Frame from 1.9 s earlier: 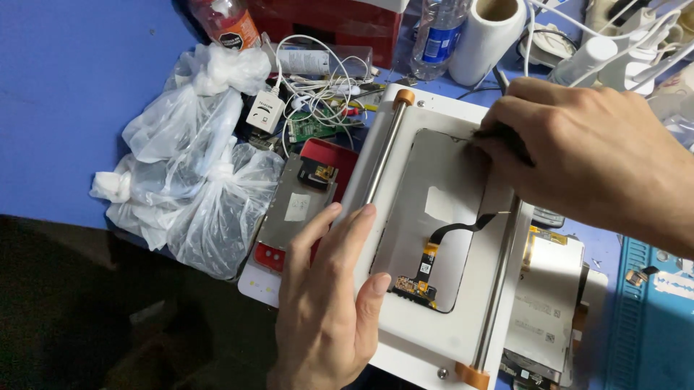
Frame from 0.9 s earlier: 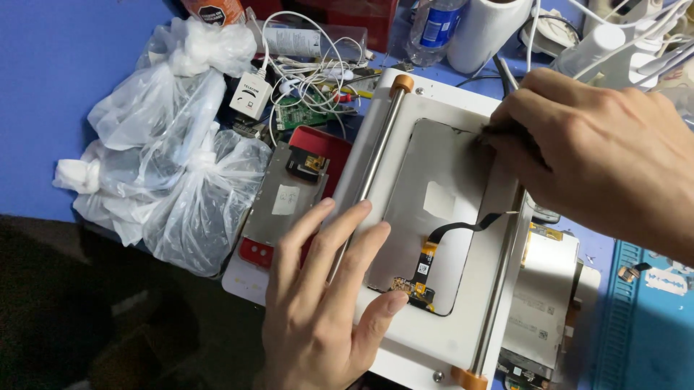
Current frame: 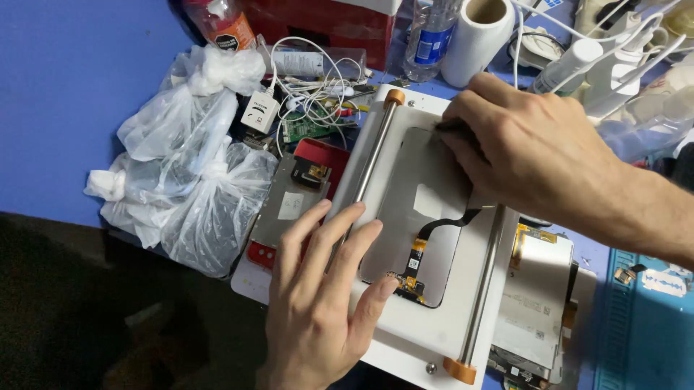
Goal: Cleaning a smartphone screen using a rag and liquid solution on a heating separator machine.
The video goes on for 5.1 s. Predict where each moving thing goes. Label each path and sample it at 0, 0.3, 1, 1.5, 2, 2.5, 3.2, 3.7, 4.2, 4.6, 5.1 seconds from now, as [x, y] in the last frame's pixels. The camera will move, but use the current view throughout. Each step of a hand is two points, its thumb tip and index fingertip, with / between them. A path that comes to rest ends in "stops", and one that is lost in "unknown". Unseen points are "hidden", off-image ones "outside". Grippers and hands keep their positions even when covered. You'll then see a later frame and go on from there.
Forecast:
dark grey rag: [459, 132] [450, 131] [458, 132] [462, 130] [589, 118] [505, 132] [501, 161] [502, 143] [503, 144] [502, 134] [508, 142]
left hand: [393, 275]/[372, 223] [392, 272]/[372, 222] [387, 270]/[364, 218] [389, 271]/[366, 220] [387, 273]/[366, 219] [383, 270]/[364, 218] [383, 270]/[364, 221] [382, 268]/[362, 221] [379, 268]/[360, 220] [380, 269]/[361, 221] [382, 272]/[360, 222]
right hand: [458, 146]/[477, 124] [452, 143]/[473, 122] [453, 143]/[476, 126] [450, 138]/[475, 123] [536, 125]/[539, 110] [531, 145]/[493, 142] [520, 159]/[484, 159] [511, 138]/[491, 130] [518, 156]/[489, 161] [514, 153]/[490, 154] [533, 151]/[493, 156]

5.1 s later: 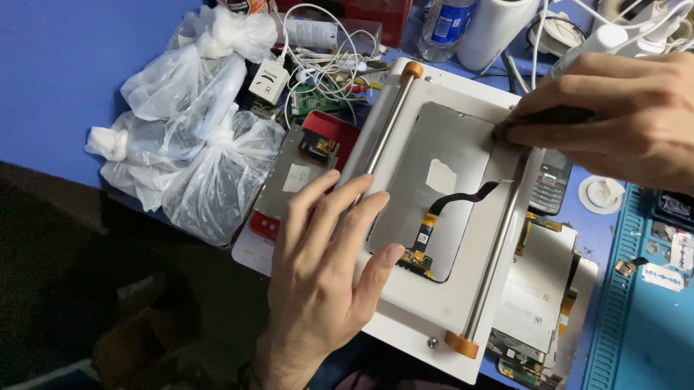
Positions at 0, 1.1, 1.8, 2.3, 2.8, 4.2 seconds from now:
dark grey rag: [531, 121] [513, 156] [505, 168] [499, 177] [479, 232] [422, 277]
left hand: [398, 244]/[378, 191] [396, 241]/[377, 190] [390, 239]/[369, 190] [386, 236]/[362, 187] [386, 234]/[360, 195] [374, 304]/[349, 232]
right hand: [557, 133]/[515, 135] [515, 180]/[493, 184] [504, 199]/[477, 201] [490, 223]/[480, 213] [485, 259]/[463, 260] [439, 307]/[412, 271]

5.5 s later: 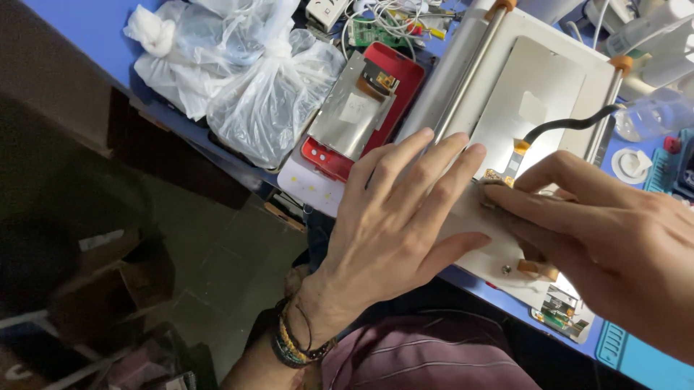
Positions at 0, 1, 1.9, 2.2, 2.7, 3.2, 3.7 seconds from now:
dark grey rag: [504, 204] [504, 200] [514, 207] [581, 246] [515, 212] [649, 241] outside
left hand: [492, 243]/[477, 148] [497, 247]/[467, 142] [502, 243]/[478, 141] [504, 245]/[486, 147] [509, 243]/[500, 160] [518, 238]/[497, 151] [442, 231]/[437, 162]
right hand: [528, 230]/[501, 193] [512, 218]/[486, 182] [537, 237]/[503, 197] [593, 268]/[573, 241] [540, 257]/[508, 201] [645, 248]/[620, 222] outside

